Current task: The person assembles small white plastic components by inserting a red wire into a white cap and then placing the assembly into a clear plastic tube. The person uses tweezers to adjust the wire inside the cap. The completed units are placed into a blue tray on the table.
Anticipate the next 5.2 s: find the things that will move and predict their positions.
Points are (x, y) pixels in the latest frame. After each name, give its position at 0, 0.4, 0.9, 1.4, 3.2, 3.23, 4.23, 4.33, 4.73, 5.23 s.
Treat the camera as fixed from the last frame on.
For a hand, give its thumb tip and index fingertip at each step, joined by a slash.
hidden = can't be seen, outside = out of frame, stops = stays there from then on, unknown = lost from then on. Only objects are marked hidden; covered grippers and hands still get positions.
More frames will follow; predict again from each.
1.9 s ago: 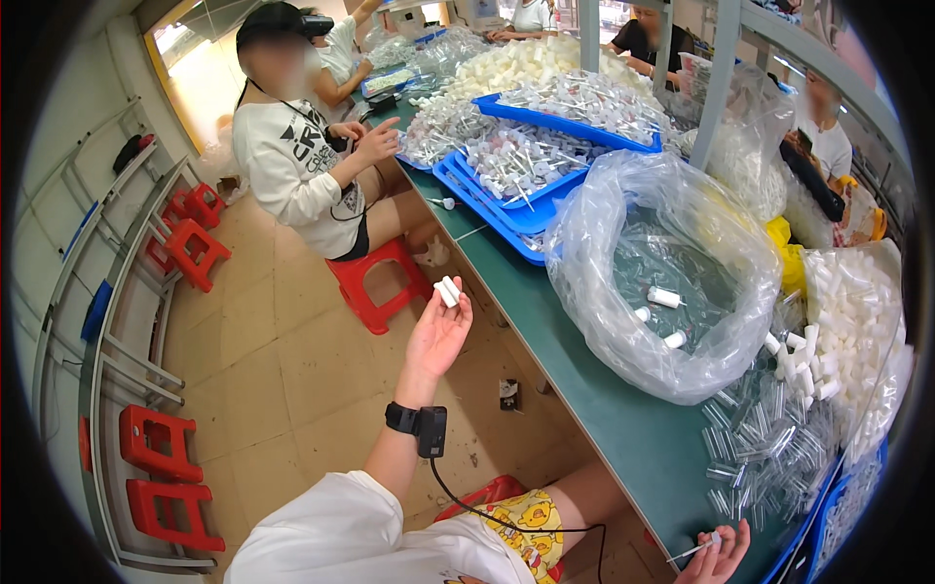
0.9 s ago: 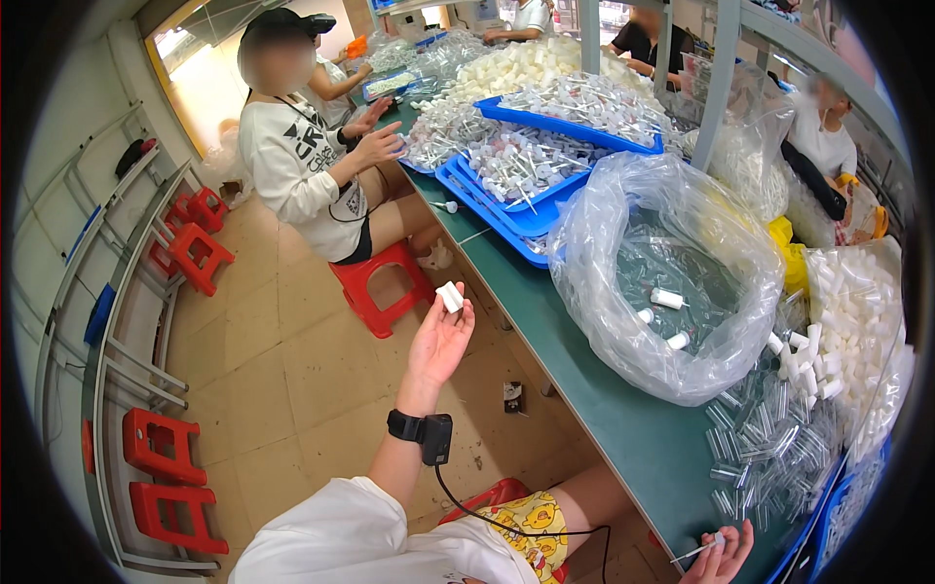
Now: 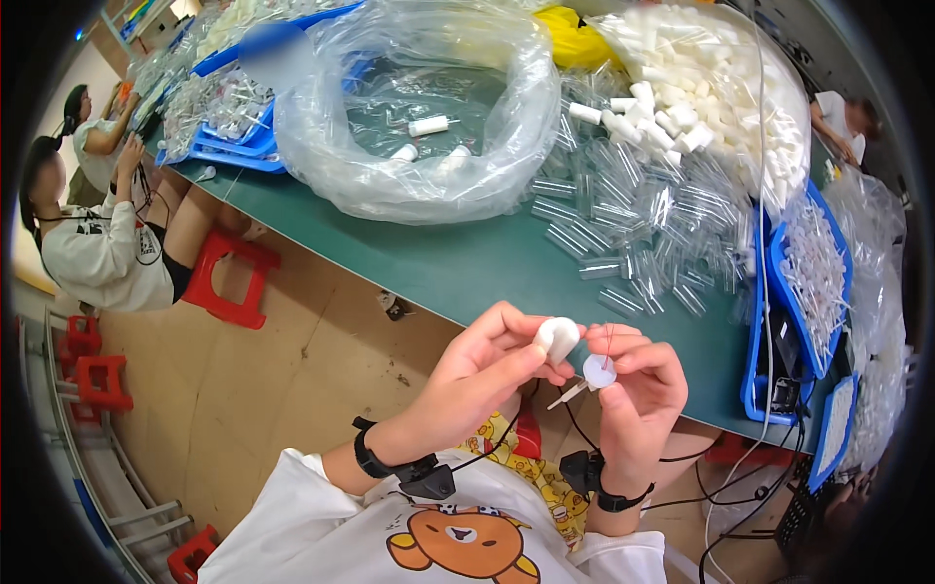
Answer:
white foam cylinder: (555, 339) (567, 374) (575, 390) (568, 403) (579, 386) (579, 386) (603, 422) (604, 420) (645, 415) (665, 434)
white cap with stem and red wire: (599, 371) (592, 375) (590, 374) (586, 381) (608, 386) (608, 386) (628, 428) (630, 422) (673, 412) (691, 430)
left hand: (535, 348)/(543, 339) (559, 385)/(563, 370) (563, 397)/(566, 379) (563, 391)/(568, 388) (588, 390)/(595, 383) (589, 389)/(595, 382) (598, 432)/(606, 413) (600, 423)/(606, 413) (556, 375)/(567, 371) (462, 262)/(466, 248)
right hand: (596, 390)/(618, 367) (587, 395)/(612, 378) (591, 394)/(608, 373) (596, 394)/(604, 380) (603, 401)/(599, 359) (605, 400)/(602, 357) (586, 432)/(611, 410) (594, 423)/(615, 408) (651, 417)/(647, 403) (671, 431)/(670, 422)

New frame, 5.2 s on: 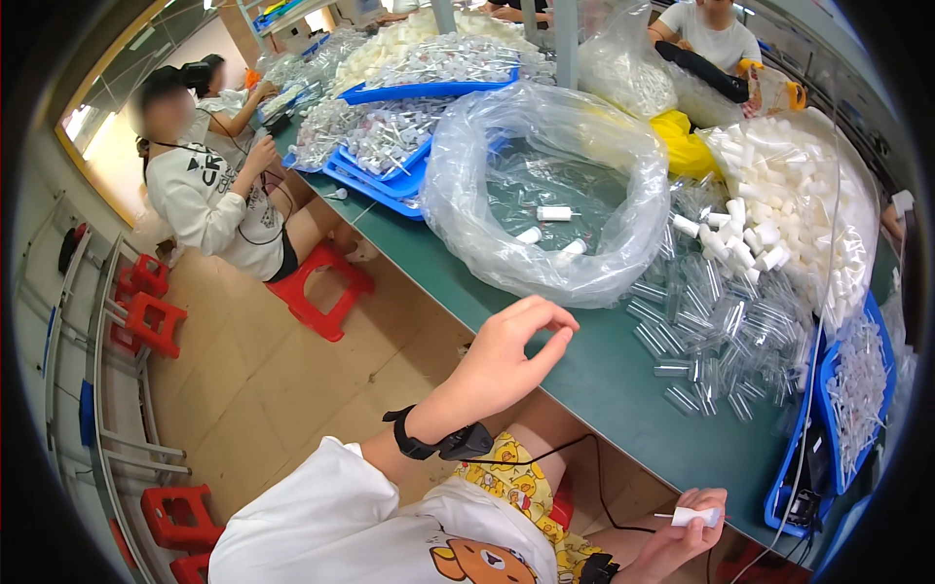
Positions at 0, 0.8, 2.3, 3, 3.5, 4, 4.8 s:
white foam cylinder: (688, 517) (672, 488) (661, 452) (654, 467) (638, 460) (637, 478) (633, 468)
white cap with stem and red wire: (711, 517) (695, 488) (689, 467) (684, 470) (666, 470) (664, 488) (656, 478)
clear plastic tube: (649, 342) (647, 352) (623, 432) (617, 459) (615, 452) (616, 469) (631, 465)
left hand: (564, 337)/(569, 327) (639, 365)/(637, 344) (626, 449)/(645, 423) (615, 487)/(636, 457) (615, 470)/(643, 441) (610, 484)/(642, 459) (608, 477)/(639, 452)
right hand: (694, 515)/(696, 508) (675, 482)/(680, 480) (649, 458)/(676, 438) (641, 470)/(664, 451) (620, 472)/(648, 444) (630, 485)/(655, 468) (630, 484)/(657, 458)

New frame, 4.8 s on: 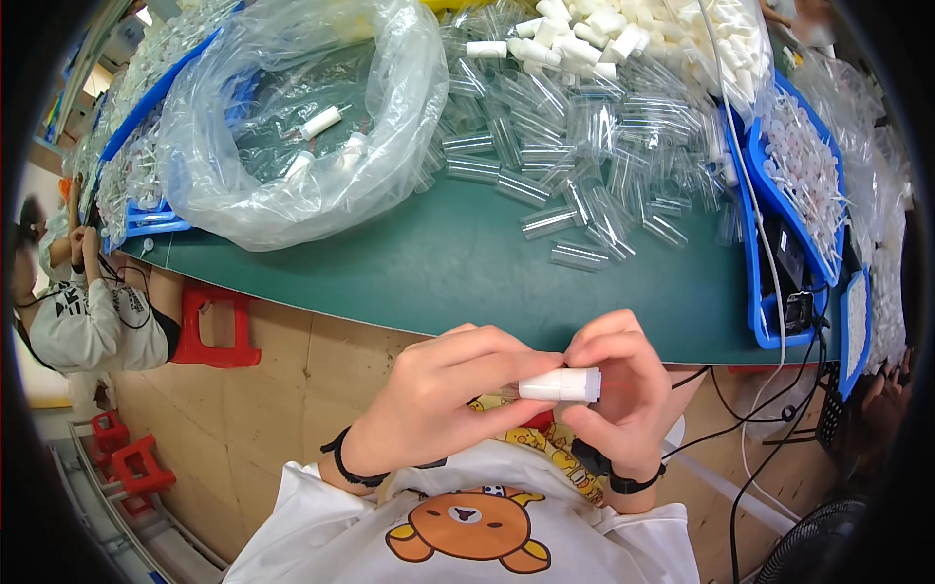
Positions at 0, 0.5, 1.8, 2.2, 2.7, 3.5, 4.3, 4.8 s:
white foam cylinder: (552, 385) (542, 396) (538, 397) (536, 401) (513, 406) (520, 368) stops
white cap with stem and red wire: (592, 385) (573, 396) (556, 370) (556, 374) (523, 383) (522, 357) stops
clear plastic tube: (546, 385) (539, 396) (538, 397) (536, 401) (513, 406) (520, 371) stops
left hand: (529, 402)/(549, 362) (529, 412)/(550, 373) (538, 347)/(561, 403) (539, 354)/(554, 402) (507, 375)/(528, 412) (520, 371)/(542, 365) (524, 374)/(529, 389) (534, 371)/(536, 390)
right hand: (558, 409)/(577, 363) (571, 419)/(580, 385) (571, 377)/(543, 332) (553, 379)/(522, 342) (536, 414)/(545, 370) (529, 401)/(548, 353) (487, 392)/(496, 364) (492, 399)/(505, 357)

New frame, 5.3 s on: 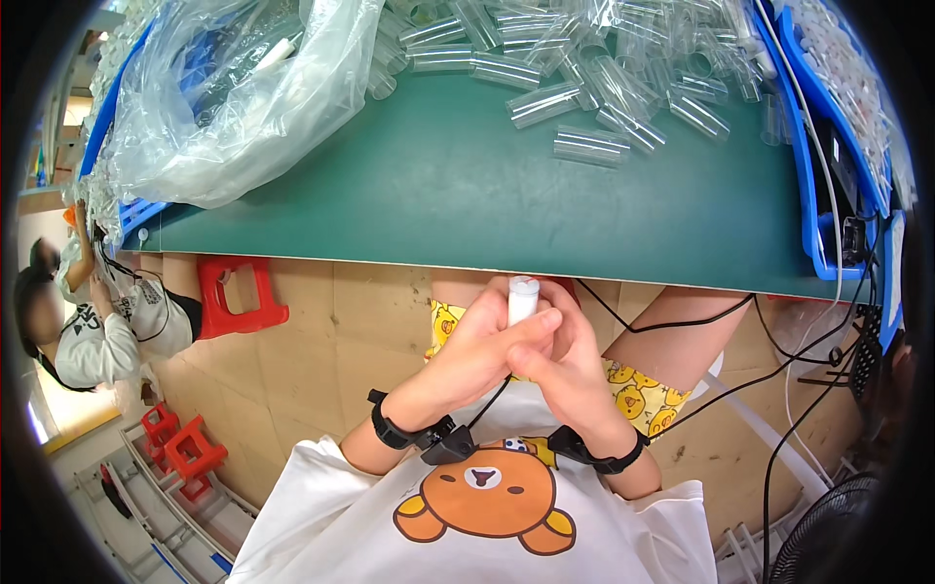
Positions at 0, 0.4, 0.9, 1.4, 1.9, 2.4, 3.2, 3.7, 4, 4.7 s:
white foam cylinder: (522, 305) (512, 326) (529, 294) (528, 297) (527, 297) (526, 383) (545, 391) (542, 355) (529, 356) (527, 380)
white cap with stem and red wire: (523, 286) (517, 296) (529, 280) (529, 286) (529, 286) (538, 372) (560, 378) (554, 338) (547, 335) (545, 370)
clear plastic tube: (522, 307) (512, 326) (529, 294) (528, 297) (527, 298) (524, 385) (544, 392) (542, 356) (527, 357) (525, 380)
left hand: (543, 303)/(550, 306) (510, 306)/(531, 325) (548, 301)/(527, 328) (546, 300)/(531, 327) (555, 297)/(541, 321) (553, 395)/(554, 379) (566, 409)/(588, 388) (574, 364)/(585, 365) (566, 363)/(576, 369) (551, 397)/(541, 410)
right hand: (503, 353)/(520, 278) (492, 381)/(518, 291) (492, 342)/(519, 279) (497, 333)/(514, 279) (501, 334)/(507, 281) (505, 436)/(566, 335) (558, 390)/(568, 369) (541, 397)/(583, 325) (561, 349)/(558, 313) (560, 376)/(540, 346)

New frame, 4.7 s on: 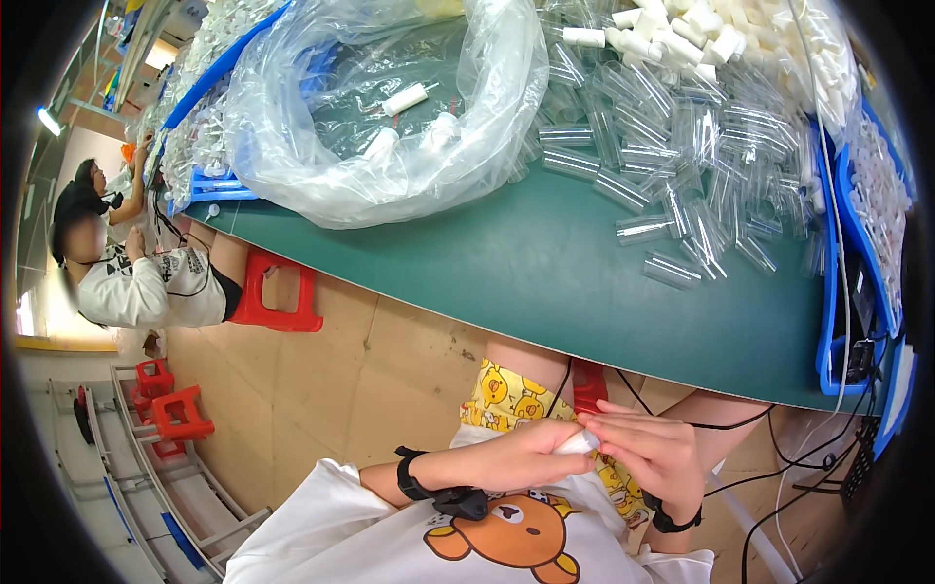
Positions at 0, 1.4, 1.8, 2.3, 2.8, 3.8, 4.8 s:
white foam cylinder: (573, 445) (596, 386) (595, 391) (597, 392) (596, 389) (603, 381) (594, 384)
white cap with stem and red wire: (590, 439) (602, 375) (598, 383) (599, 384) (599, 381) (602, 372) (595, 376)
clear plastic tube: (571, 445) (596, 387) (595, 392) (597, 393) (596, 390) (603, 382) (594, 385)
left hand: (591, 462)/(578, 472) (610, 395)/(605, 408) (614, 394)/(599, 413) (618, 389)/(606, 413) (617, 392)/(608, 408) stops
right hand: (602, 446)/(595, 420) (567, 417)/(595, 367) (562, 414)/(592, 369) (574, 417)/(588, 382) (572, 407)/(582, 378) (580, 409)/(597, 368) (578, 404)/(585, 369)

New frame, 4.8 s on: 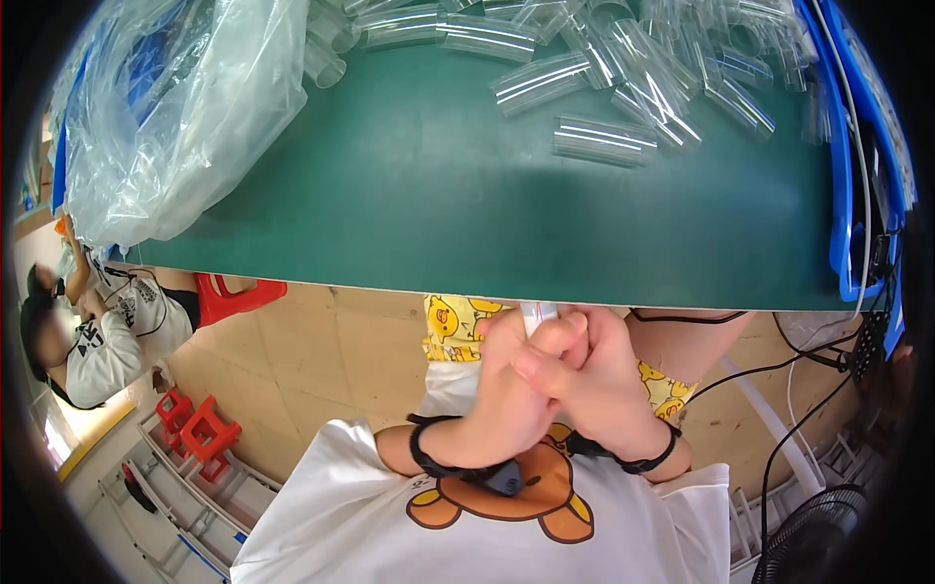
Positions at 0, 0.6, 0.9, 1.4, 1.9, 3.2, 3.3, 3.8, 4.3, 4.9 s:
white foam cylinder: (539, 318) (542, 429) (533, 458) (549, 476) (520, 545) (508, 294) (508, 294) (513, 297) (505, 297) (510, 287)
white cap with stem and red wire: (538, 307) (557, 415) (545, 437) (558, 457) (546, 500) (493, 248) (494, 245) (500, 248) (492, 246) (496, 240)
clear plastic tube: (539, 320) (541, 430) (533, 459) (549, 477) (520, 545) (508, 294) (508, 294) (513, 297) (505, 297) (510, 287)
left hand: (572, 319)/(571, 340) (569, 461)/(555, 473) (536, 490)/(537, 502) (548, 488)/(578, 505) (533, 511)/(586, 503) (484, 278)/(512, 206) (484, 280)/(513, 204) (488, 283)/(520, 200) (483, 271)/(519, 200) (489, 256)/(529, 199)
right hand: (516, 355)/(525, 295) (491, 479)/(558, 386) (467, 514)/(515, 475) (460, 535)/(543, 511) outside/(591, 548) (837, 121)/(834, 109) (828, 113)/(828, 112) (799, 103)/(831, 121) (788, 69)/(823, 110) (773, 44)/(800, 70)

